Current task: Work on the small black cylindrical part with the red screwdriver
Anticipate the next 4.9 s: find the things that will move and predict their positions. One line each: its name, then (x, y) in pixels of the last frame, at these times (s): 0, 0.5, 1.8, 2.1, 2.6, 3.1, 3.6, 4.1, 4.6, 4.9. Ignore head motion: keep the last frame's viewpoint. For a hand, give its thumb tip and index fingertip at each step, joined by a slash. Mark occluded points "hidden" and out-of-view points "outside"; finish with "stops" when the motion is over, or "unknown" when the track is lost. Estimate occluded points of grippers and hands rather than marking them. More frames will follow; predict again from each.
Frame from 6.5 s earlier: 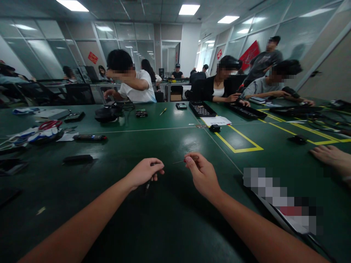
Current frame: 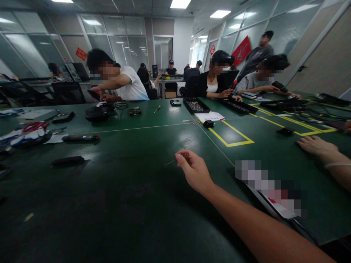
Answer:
small red screwdriver: (177, 160) (179, 152) (180, 157) (179, 156) (180, 160) (179, 160) (178, 159) (183, 154) stops
black cylindrical part with metal rim: hidden (65, 175) (162, 162) stops
right hand: (177, 156)/(175, 158) (178, 154)/(177, 153) (182, 153)/(181, 154) (181, 154)/(180, 154) (185, 151)/(178, 154) (183, 153)/(178, 159) (183, 154)/(178, 155) (190, 145)/(187, 151) (186, 147)/(184, 150) (186, 147)/(184, 150)

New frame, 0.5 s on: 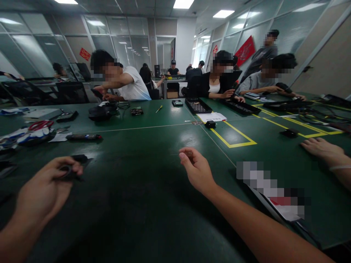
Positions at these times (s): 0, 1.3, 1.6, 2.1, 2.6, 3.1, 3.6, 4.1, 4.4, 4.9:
small red screwdriver: (180, 152) (182, 156) (181, 156) (181, 160) (180, 160) (180, 159) (184, 154) (182, 154) stops
black cylindrical part with metal rim: (68, 172) (163, 162) stops
left hand: (71, 168)/(75, 161) (166, 166)/(169, 156) stops
right hand: (180, 154)/(178, 153) (183, 153)/(182, 154) (182, 154)/(181, 154) (187, 151)/(179, 154) (184, 153)/(179, 159) (184, 154)/(179, 155) (191, 146)/(188, 151) (187, 147)/(185, 150) (187, 147)/(185, 150) (184, 150)/(183, 152)

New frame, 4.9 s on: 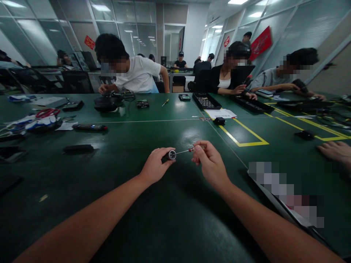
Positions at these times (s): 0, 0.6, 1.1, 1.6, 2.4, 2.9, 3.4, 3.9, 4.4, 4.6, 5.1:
black cylindrical part with metal rim: (169, 156) (170, 157) (171, 158) (169, 155) (170, 157) (170, 156) (171, 157) (169, 156) (169, 155) (169, 155) (175, 180)
left hand: (173, 160)/(176, 150) (173, 160)/(176, 150) (174, 161)/(177, 151) (171, 158)/(175, 149) (171, 160)/(177, 151) (172, 159)/(176, 150) (173, 160)/(177, 151) (173, 160)/(176, 150) (171, 158)/(174, 149) (171, 159)/(174, 148) (176, 185)/(183, 180)
right hand: (195, 146)/(193, 148) (196, 148)/(190, 153) (199, 144)/(195, 148) (200, 142)/(196, 146) (190, 152)/(187, 152) (194, 149)/(191, 149) (196, 148)/(191, 149) (194, 150)/(191, 147) (202, 140)/(200, 145) stops

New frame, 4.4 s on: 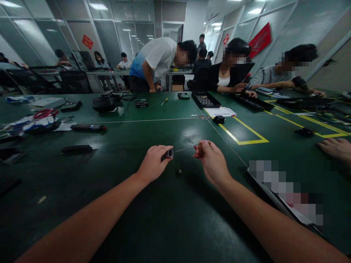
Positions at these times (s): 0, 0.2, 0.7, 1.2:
black cylindrical part with metal rim: (168, 154) (168, 154) (174, 178) (177, 183)
left hand: (171, 157)/(174, 148) (170, 158)/(173, 146) (176, 183)/(183, 179) (182, 189)/(183, 185)

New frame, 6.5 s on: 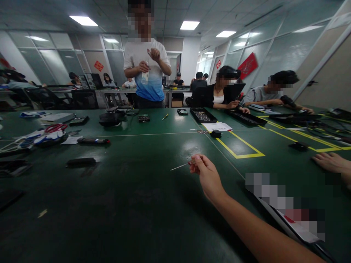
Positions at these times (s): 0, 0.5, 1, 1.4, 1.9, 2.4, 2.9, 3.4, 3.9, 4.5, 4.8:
small red screwdriver: (188, 164) (188, 164) (190, 164) (193, 156) (198, 163) (190, 165) (187, 170) (187, 169) (186, 171) (186, 168) (187, 171)
black cylindrical part with metal rim: hidden hidden (70, 178) (156, 166) (168, 168) (171, 172) stops
right hand: (194, 155)/(191, 159) (194, 155)/(190, 159) (194, 154)/(191, 159) (194, 154)/(193, 155) (201, 151)/(198, 156) (196, 158)/(193, 160) (195, 163)/(187, 170) (193, 160)/(187, 166) (192, 163)/(185, 169) (193, 163)/(189, 159) (192, 162)/(186, 167)

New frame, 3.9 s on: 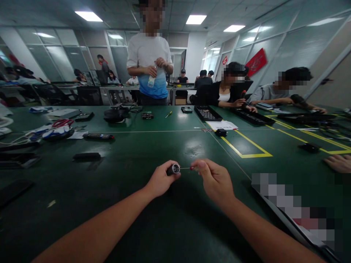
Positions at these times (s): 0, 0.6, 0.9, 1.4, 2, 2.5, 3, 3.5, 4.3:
right hand: (198, 160)/(190, 167) (198, 161)/(194, 157) (197, 160)/(191, 164) (199, 156)/(196, 159) (199, 155)/(196, 159) (194, 164)/(189, 164) (196, 161)/(190, 164) (200, 155)/(196, 158) (197, 156)/(194, 159)

